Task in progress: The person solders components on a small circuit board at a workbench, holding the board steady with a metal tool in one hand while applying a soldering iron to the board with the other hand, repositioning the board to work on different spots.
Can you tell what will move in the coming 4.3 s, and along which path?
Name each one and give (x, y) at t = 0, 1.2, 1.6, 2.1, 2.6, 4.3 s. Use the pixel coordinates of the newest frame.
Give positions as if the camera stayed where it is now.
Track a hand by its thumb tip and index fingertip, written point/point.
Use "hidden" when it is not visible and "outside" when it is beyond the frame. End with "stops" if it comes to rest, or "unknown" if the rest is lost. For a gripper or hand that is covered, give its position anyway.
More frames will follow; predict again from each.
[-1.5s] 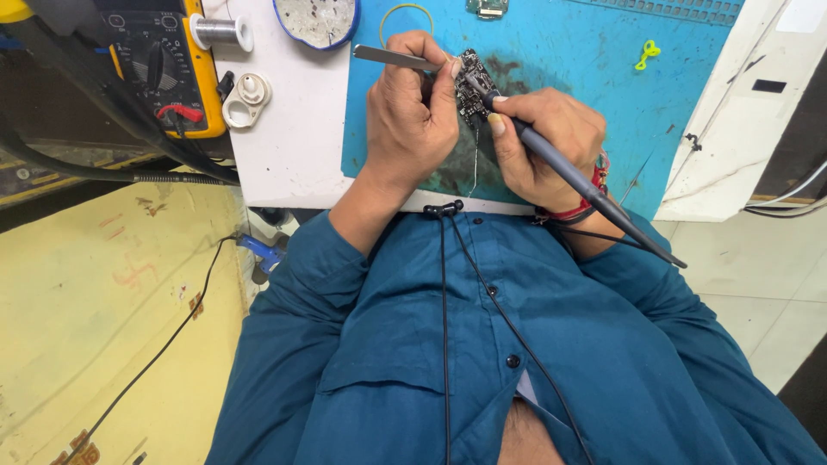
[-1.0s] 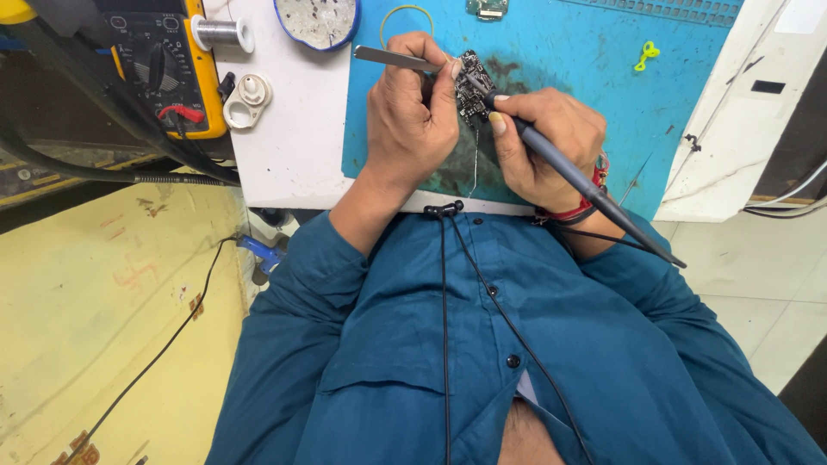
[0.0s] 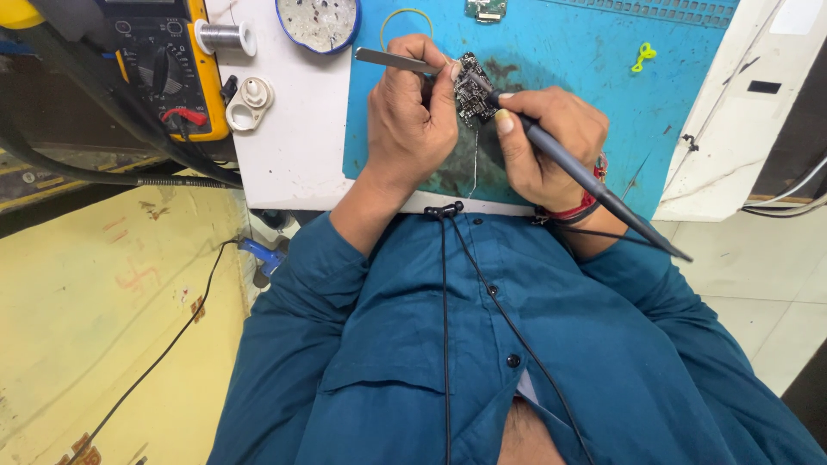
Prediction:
metal tweezers: (403, 63) (401, 62) (401, 62) (401, 62) (401, 63) (368, 84)
left hand: (451, 66)/(437, 58) (448, 66)/(434, 55) (450, 65)/(436, 55) (449, 65)/(435, 56) (449, 65)/(434, 56) (422, 78)/(400, 71)

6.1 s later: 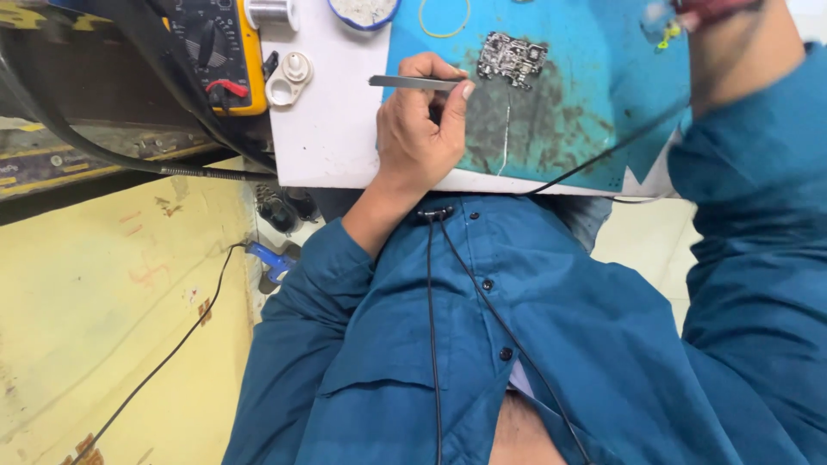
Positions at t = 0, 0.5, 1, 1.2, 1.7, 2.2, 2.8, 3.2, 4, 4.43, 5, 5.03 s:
gray-blue soldering iron: hidden (682, 105) (614, 136) (610, 139) (614, 139) (611, 140) (607, 142) (558, 129) (597, 153) stops
metal tweezers: (423, 84) (412, 51) (423, 55) (425, 58) stops
left hand: (467, 83)/(444, 71) (461, 58)/(450, 46) (471, 60)/(456, 50) (473, 61)/(459, 52) (478, 64)/(464, 59) stops

